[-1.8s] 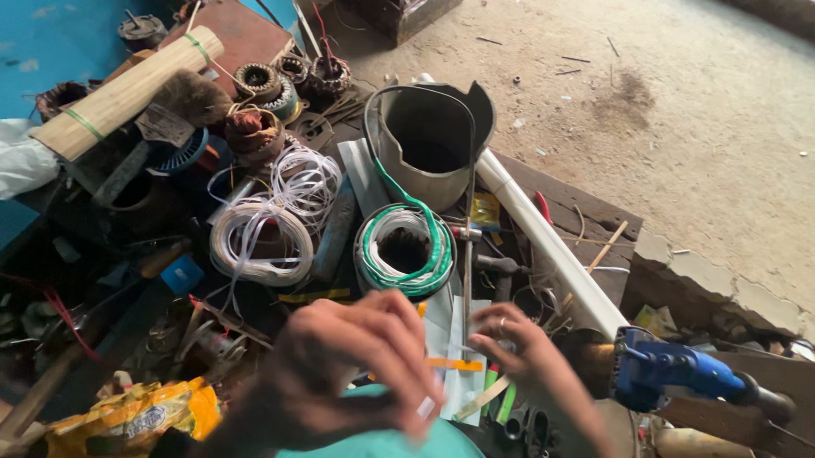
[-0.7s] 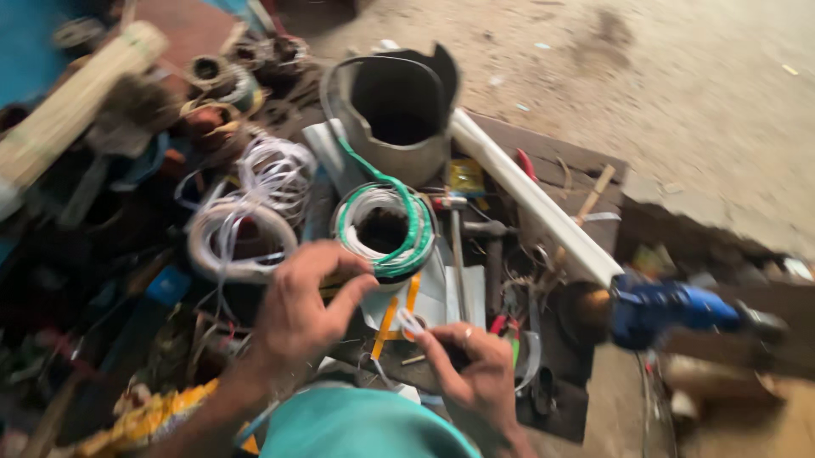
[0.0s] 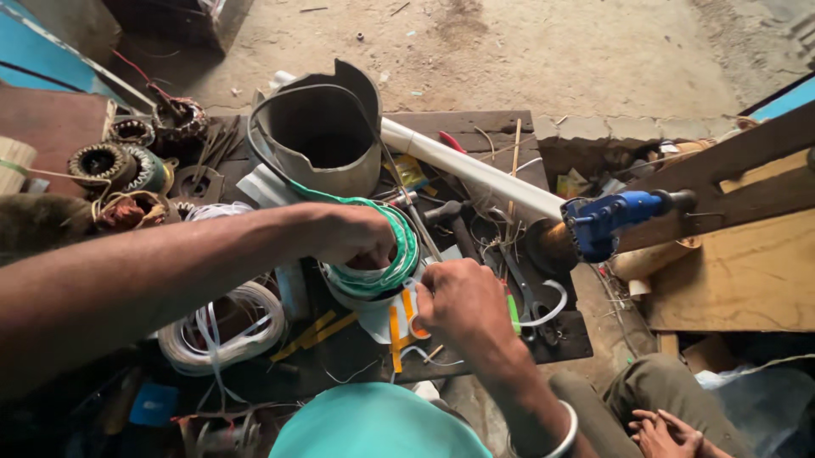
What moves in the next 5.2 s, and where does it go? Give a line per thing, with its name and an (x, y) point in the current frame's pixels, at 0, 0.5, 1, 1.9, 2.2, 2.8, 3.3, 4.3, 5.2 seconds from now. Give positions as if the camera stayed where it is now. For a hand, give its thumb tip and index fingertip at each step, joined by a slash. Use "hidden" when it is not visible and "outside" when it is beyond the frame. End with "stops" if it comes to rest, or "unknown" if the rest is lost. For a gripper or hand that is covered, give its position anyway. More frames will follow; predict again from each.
white binding strip: (420, 290) (410, 267) (410, 287) (414, 310) (413, 314) (393, 261) (396, 266) (399, 297) (425, 341)
left hand: (385, 259)/(388, 262) (394, 265)/(399, 263) (401, 267)/(392, 268) (372, 257)/(383, 257) (377, 265)/(387, 259) (381, 254)/(383, 246) (392, 267)/(397, 247) (385, 253)/(390, 237) (429, 404)/(443, 369)
right hand: (415, 287)/(424, 298) (419, 285)/(422, 287) (407, 289)/(411, 293) (442, 344)/(434, 328) (473, 320)/(479, 315) (443, 305)/(448, 297) (408, 283)/(407, 282) (420, 330)/(414, 336) (444, 367)/(446, 392)

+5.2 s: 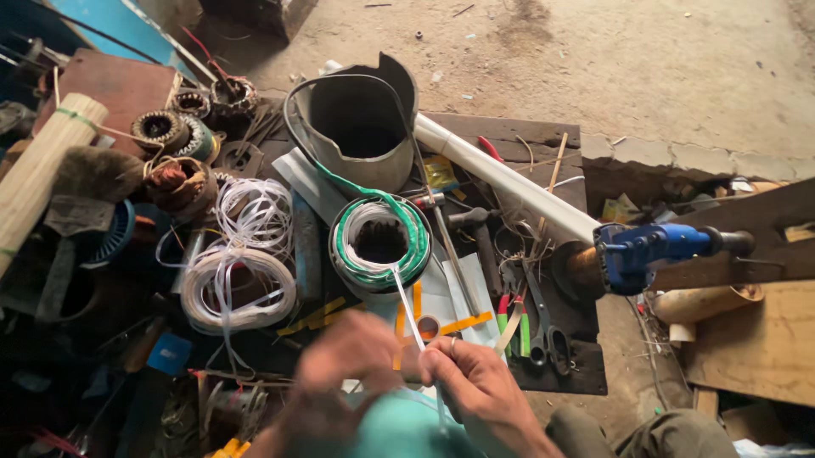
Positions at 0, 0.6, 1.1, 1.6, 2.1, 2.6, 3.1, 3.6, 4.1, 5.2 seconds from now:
white binding strip: (414, 324) (408, 323) (398, 214) (414, 280) (415, 308) (412, 308) (416, 316) (446, 255) (455, 195) (447, 192)
red-tipped mallet with metal handle: (447, 244) (447, 244) (447, 244) (447, 244) (447, 244) (447, 244) (447, 244) (447, 244) (457, 241) (364, 333)
left hand: (405, 385)/(423, 353) (402, 348)/(409, 327) (391, 150)/(400, 164) (447, 386)/(431, 395) (472, 389)/(437, 407) (474, 390)/(435, 409) (475, 390)/(443, 415) (441, 287)/(401, 311) (451, 199)/(411, 227) (442, 203)/(419, 230)
right hand: (429, 354)/(428, 379) (452, 292)/(444, 283) (422, 282)/(413, 266) (454, 271)/(441, 256) (505, 241)/(493, 233) (465, 189)/(453, 198) (418, 227)/(425, 204) (473, 250)/(489, 224) (455, 252)/(467, 230) (434, 354)/(408, 316)

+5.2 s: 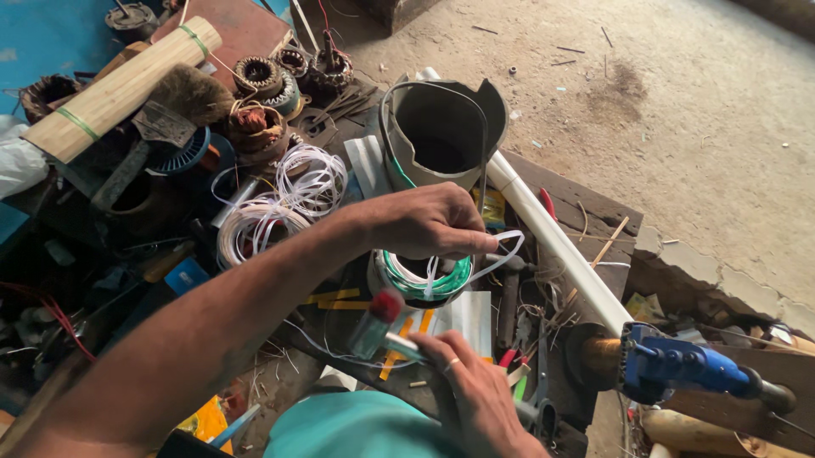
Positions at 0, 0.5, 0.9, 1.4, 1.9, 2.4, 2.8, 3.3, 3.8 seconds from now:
white binding strip: (499, 239) (500, 237) (498, 238) (494, 252) (426, 337) (432, 338) (449, 348) (469, 331) (445, 363)
red-tipped mallet with metal handle: (414, 350) (384, 371) (421, 334) (467, 344) (546, 297) (517, 197) (457, 225) (394, 247) (516, 313)
left hand: (493, 248)/(459, 263) (491, 246)/(456, 261) (487, 244)/(447, 257) (487, 269)/(471, 284) (474, 424)/(432, 429) (470, 410)/(439, 420) (433, 361)/(410, 357) (414, 370)/(404, 357) (410, 369)/(418, 365)
right hand: (428, 381)/(417, 337) (397, 385)/(388, 365) (417, 355)/(426, 354) (475, 361)/(479, 354) (565, 320)/(542, 328) (520, 212)/(512, 254) (490, 277)/(474, 299) (420, 288)/(405, 304) (458, 323)/(447, 339)

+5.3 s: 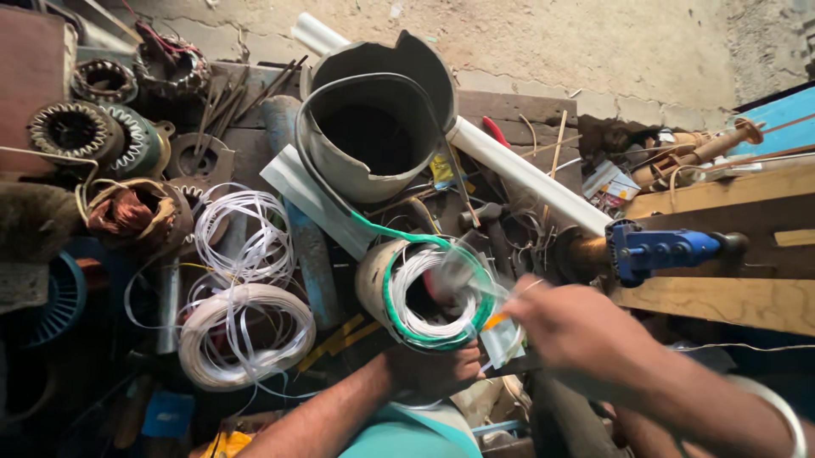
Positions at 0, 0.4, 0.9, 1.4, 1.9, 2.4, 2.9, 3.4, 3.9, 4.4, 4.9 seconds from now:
white binding strip: (490, 356) (498, 362) (535, 366) (677, 317) (533, 301) (484, 279) (491, 353) (449, 350) (563, 329) (601, 306) (623, 324)
red-tipped mallet with metal handle: (499, 299) (515, 296) (543, 224) (542, 322) (542, 322) (542, 322) (542, 322) (542, 322) (542, 322) (542, 322) (508, 276)
left hand: (471, 384)/(458, 376) (475, 380)/(471, 374) (600, 434)/(588, 435) (668, 324)/(646, 381) (599, 323)/(584, 348) (500, 359)/(487, 349) (555, 447)/(546, 451) (564, 433)/outside (600, 450)/(594, 435) (574, 358)/(590, 391) (609, 321)/(595, 356)
right hand: (498, 309)/(523, 319) (523, 308)/(550, 309) (552, 233)/(552, 241) (603, 319)/(607, 324) (504, 355)/(500, 357) (482, 325)/(485, 321) (448, 312)/(442, 323) (399, 298)/(384, 310) (497, 321)/(481, 322) (559, 304)/(544, 297) (505, 299)/(508, 274)

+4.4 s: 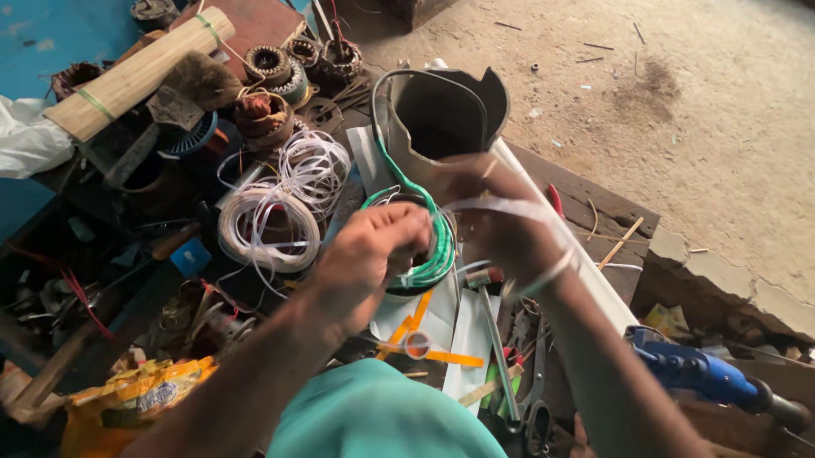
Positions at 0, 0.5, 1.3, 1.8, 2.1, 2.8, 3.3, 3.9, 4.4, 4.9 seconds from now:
white binding strip: (465, 206) (479, 233) (450, 184) (441, 172) (446, 178) (456, 239) (413, 294) (415, 294) (449, 261) (476, 244)
red-tipped mallet with metal handle: (492, 322) (499, 306) (485, 300) (453, 267) (456, 274) (519, 153) (478, 192) (472, 222) (475, 245) (488, 297)
left hand: (425, 218)/(424, 244) (466, 220)/(452, 249) (438, 176)/(431, 192) (421, 160)/(424, 175) (430, 169)/(429, 189) (441, 327)/(436, 314) (456, 354)/(451, 358) (453, 377)/(442, 371) (448, 269)/(430, 282) (455, 245)/(450, 273)
right hand: (447, 207)/(433, 185) (486, 323)/(501, 308) (509, 317)/(506, 328) (469, 272)/(481, 279) (483, 287)/(486, 280) (508, 208)/(511, 235) (482, 216)/(496, 247) (479, 262)/(490, 292) (509, 262)/(505, 288) (499, 300)/(504, 291)

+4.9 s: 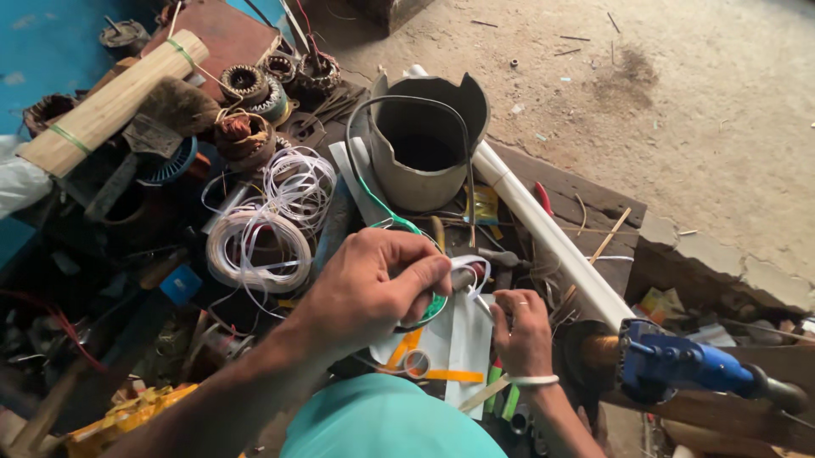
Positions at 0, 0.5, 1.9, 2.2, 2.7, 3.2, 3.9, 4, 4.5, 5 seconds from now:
white binding strip: (463, 263) (466, 283) (464, 359) (465, 370) (424, 223) (412, 240) (422, 220) (418, 221) (410, 262) (416, 264)
red-tipped mallet with metal handle: (484, 305) (497, 358) stops
left hand: (442, 266)/(440, 296) (434, 270)/(429, 260) (435, 207)/(425, 247) (439, 221)/(428, 268) (422, 289)/(417, 308) (408, 293)/(403, 304) (431, 263)/(414, 262) (423, 288)/(411, 282) (415, 326)/(417, 318) (426, 309)/(412, 302)
right hand: (495, 307)/(500, 298) (432, 353)/(423, 349) (440, 347)/(439, 357) (439, 357)/(439, 365) (422, 193)/(411, 191) (412, 304)/(410, 304) (419, 321)/(423, 314) (415, 318)/(434, 309) (431, 306)/(422, 300) (432, 315)/(422, 308)

